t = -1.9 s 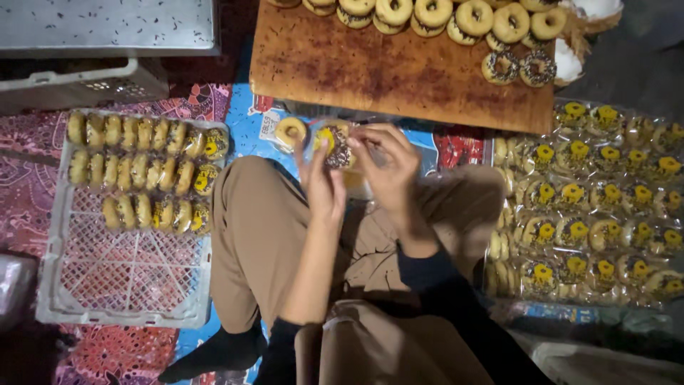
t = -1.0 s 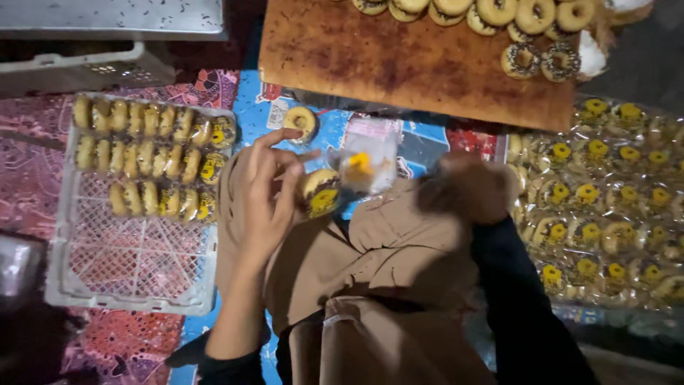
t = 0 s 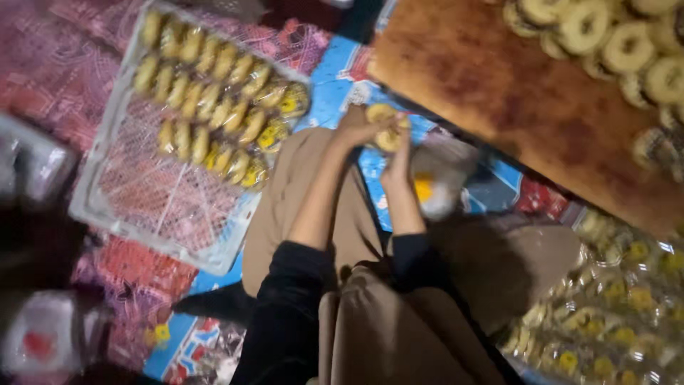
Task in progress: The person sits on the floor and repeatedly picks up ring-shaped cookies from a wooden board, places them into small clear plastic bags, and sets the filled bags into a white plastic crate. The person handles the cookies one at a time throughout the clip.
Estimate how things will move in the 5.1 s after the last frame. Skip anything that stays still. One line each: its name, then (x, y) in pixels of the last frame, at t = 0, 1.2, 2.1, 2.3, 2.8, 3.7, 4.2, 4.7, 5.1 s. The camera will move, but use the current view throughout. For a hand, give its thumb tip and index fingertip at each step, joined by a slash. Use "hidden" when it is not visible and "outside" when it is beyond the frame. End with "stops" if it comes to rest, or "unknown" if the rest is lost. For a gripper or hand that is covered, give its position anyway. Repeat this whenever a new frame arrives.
bagged ring cookie: (388, 138) (140, 120) stops
bagged ring cookie: (382, 117) (124, 115) (123, 109) stops
ring cookie with sprinkles: (654, 150) (654, 150) (654, 150) (655, 147) (473, 196) (437, 272) (482, 275) (361, 153) (382, 140)
clear bag with yellow logo: hidden (421, 184) (463, 204) (390, 140) (402, 140) (444, 268) (491, 289) (363, 158) (384, 143)
left hand: (406, 119)/(385, 112) (124, 122)/(98, 133) (440, 176)/(429, 149) (363, 109)/(369, 111) (373, 119)/(390, 111) (442, 202)/(446, 196) (450, 278)/(459, 266) (339, 142)/(333, 154) (367, 131)/(355, 132)
right hand: (399, 108)/(388, 99) (424, 167)/(439, 152) (439, 235)/(456, 196) (566, 165)/(620, 135) (440, 204)/(474, 172) (465, 230)/(468, 217) (455, 265)/(474, 257) (371, 156)/(366, 160) (414, 167)/(430, 152)

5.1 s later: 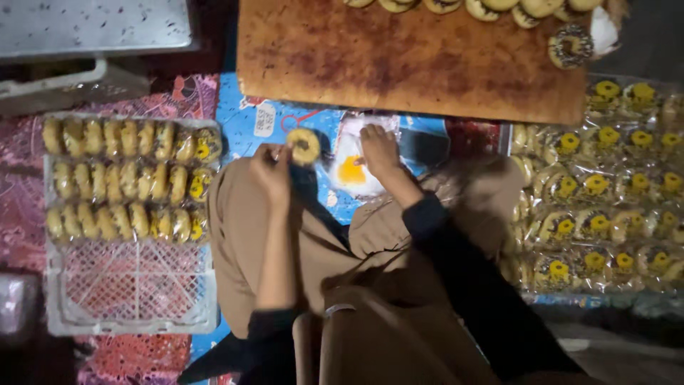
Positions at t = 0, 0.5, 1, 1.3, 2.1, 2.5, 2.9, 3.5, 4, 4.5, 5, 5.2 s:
ring cookie with sprinkles: (571, 47) (571, 47) (569, 45) (416, 130) (358, 176) (320, 173) (342, 176) (389, 226) (289, 240) (286, 247) (272, 208) (296, 147)
clear bag with yellow logo: (358, 163) (403, 146) (289, 135) (316, 127) (308, 146) (295, 152) (337, 172) (386, 229) (289, 233) (286, 246) (273, 213) (297, 152)
left hand: (288, 145)/(278, 150) (405, 183)/(414, 166) (256, 127)/(271, 123) (287, 118)/(305, 113) (274, 142)/(288, 125) (287, 138)/(297, 103) (309, 153)/(311, 125) (376, 237)/(369, 232) (262, 175)/(258, 171) (253, 226)/(249, 224) (256, 208)/(254, 209) (280, 152)/(276, 155)
right hand: (350, 158)/(358, 138) (386, 172)/(392, 148) (521, 57)/(586, 17) (410, 149)/(436, 112) (356, 178)/(374, 142) (338, 180)/(342, 137) (364, 163)/(372, 153) (380, 227)/(385, 210) (364, 184)/(352, 147) (284, 226)/(289, 212) (301, 193)/(304, 198) (348, 152)/(358, 138)

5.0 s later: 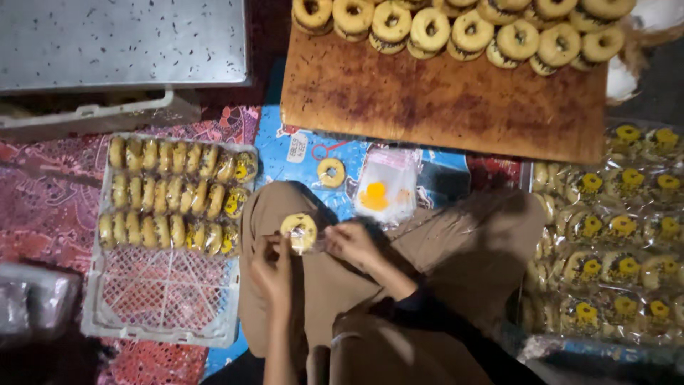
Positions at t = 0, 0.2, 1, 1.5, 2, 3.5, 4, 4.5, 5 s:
ring cookie with sprinkles: (299, 231) (326, 175) (324, 167) stops
ring cookie with sprinkles: outside outside outside outside (436, 128) (444, 248) (327, 232) (318, 190) (317, 158)
clear bag with yellow logo: (299, 235) (326, 180) (324, 168) (324, 168) (324, 168) (324, 168) (324, 168) (324, 168) (329, 164)
clear bag with yellow logo: (383, 188) (383, 188) (458, 178) (339, 169) (319, 129) (432, 242) (326, 226) (318, 193) (318, 158)
left hand: (284, 230)/(282, 231) (310, 179)/(306, 182) (442, 209)/(435, 184) (314, 160)/(322, 154) (281, 124)/(296, 111) (416, 242)/(412, 234) (304, 171)/(307, 175) (307, 193)/(301, 200) (338, 147)/(309, 146)
right hand: (327, 218)/(328, 224) (373, 183)/(383, 171) (425, 214)/(431, 189) (517, 1)/outside (442, 138)/(471, 95) (427, 238)/(433, 224) (365, 187)/(359, 165) (340, 187)/(341, 197) (330, 148)/(332, 146)

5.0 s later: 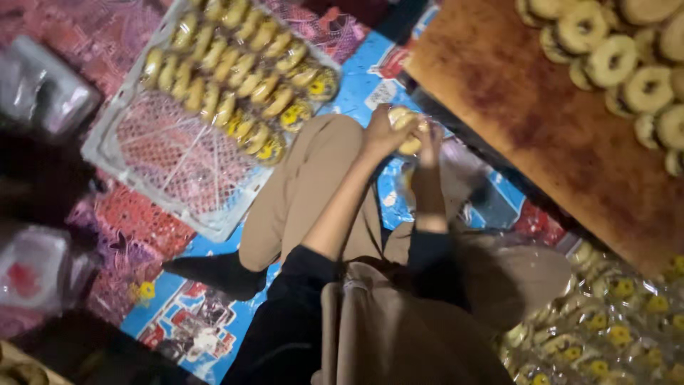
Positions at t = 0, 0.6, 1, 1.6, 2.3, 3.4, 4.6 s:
wooden board of ring cookies: (577, 107) (577, 107) (577, 107) (577, 107) (577, 107) (578, 87) (558, 121)
ring cookie with sprinkles: (409, 143) (327, 210) (256, 168) (244, 175) stops
ring cookie with sprinkles: (406, 130) (322, 195) (247, 158) (232, 166) stops
ring cookie with sprinkles: (402, 119) (317, 183) (235, 150) (218, 157) stops
clear bag with yellow logo: (409, 143) (326, 211) (255, 168) (246, 178) stops
clear bag with yellow logo: (406, 130) (322, 195) (247, 158) (232, 166) stops
clear bag with yellow logo: (402, 119) (317, 183) (235, 150) (216, 156) stops
clear bag with yellow logo: hidden (422, 183) (422, 183) (422, 183) (428, 182) (358, 23) (360, 206)
left hand: (423, 119)/(392, 99) (340, 209)/(322, 166) (267, 163)/(228, 137) (165, 56)/(116, 50) (323, 121)/(300, 110) (377, 26)/(366, 9) (379, 202)/(376, 201)
right hand: (418, 115)/(416, 113) (356, 198)/(361, 150) (447, 184)/(443, 153) (480, 203)/(466, 184) (432, 164)/(438, 162) (661, 239)/(667, 241) (524, 314)/(521, 302)

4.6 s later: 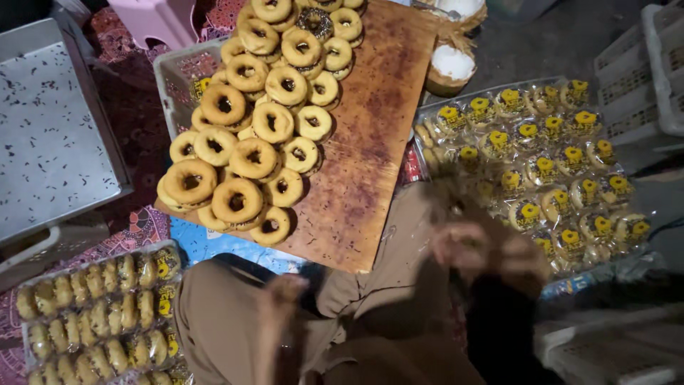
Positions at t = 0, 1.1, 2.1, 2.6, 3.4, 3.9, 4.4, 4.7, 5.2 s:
wooden board of ring cookies: (310, 128) (307, 118) (298, 109) (287, 111) (325, 117) (294, 107) (267, 128) stops
ring cookie with sprinkles: hidden hidden hidden (145, 170) (145, 170) (145, 170) (145, 170) (145, 170) (171, 266)
clear bag with yellow logo: (283, 299) (243, 270) (237, 227) (171, 156) (154, 181) (190, 268) (208, 279) (294, 290) (200, 260)
left hand: (295, 280)/(296, 281) (233, 242)/(233, 241) (243, 211)/(249, 215) (175, 124)/(172, 129) (155, 155)/(147, 155) (178, 229)/(168, 229) (181, 256)/(178, 254) (267, 277)/(268, 269) (173, 268)/(189, 251)
right hand: (443, 241)/(434, 235) (425, 220)/(426, 200) (444, 79)/(464, 62) (381, 248)/(372, 244) (467, 214)/(463, 207) (462, 140)/(456, 138) (440, 97)/(451, 87) (206, 168)/(218, 140) (258, 222)/(254, 178)

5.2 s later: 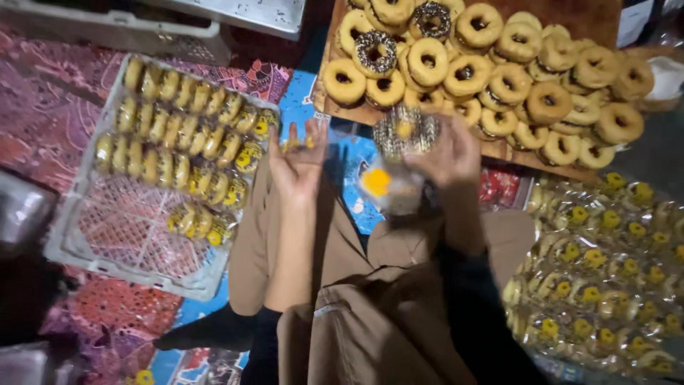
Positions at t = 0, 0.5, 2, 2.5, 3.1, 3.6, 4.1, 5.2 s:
ring cookie with sprinkles: (406, 133) (427, 204) (492, 238) (356, 204) (346, 145) stops
ring cookie with sprinkles: (427, 61) (427, 61) (427, 61) (427, 61) (427, 61) (427, 61) (427, 61) (386, 186)
clear bag with yellow logo: (299, 143) (380, 180) (459, 226) (350, 198) (344, 148) stops
clear bag with yellow logo: hidden hidden (396, 177) (396, 177) (396, 177) (413, 183) (384, 151) (371, 200)
left hand: (274, 134)/(292, 129) (344, 160)/(354, 130) (431, 248)/(438, 239) (332, 135)/(328, 142) (327, 146)/(321, 148) (390, 171)/(371, 153) (344, 140)/(347, 132) (346, 160)/(337, 138)
right hand: (405, 147)/(424, 107) (399, 199)/(427, 171) (436, 240)/(446, 227) (382, 186)/(383, 180) (377, 178)/(391, 164) (400, 173)/(397, 174) (384, 170)/(382, 163) (376, 196)/(377, 184)

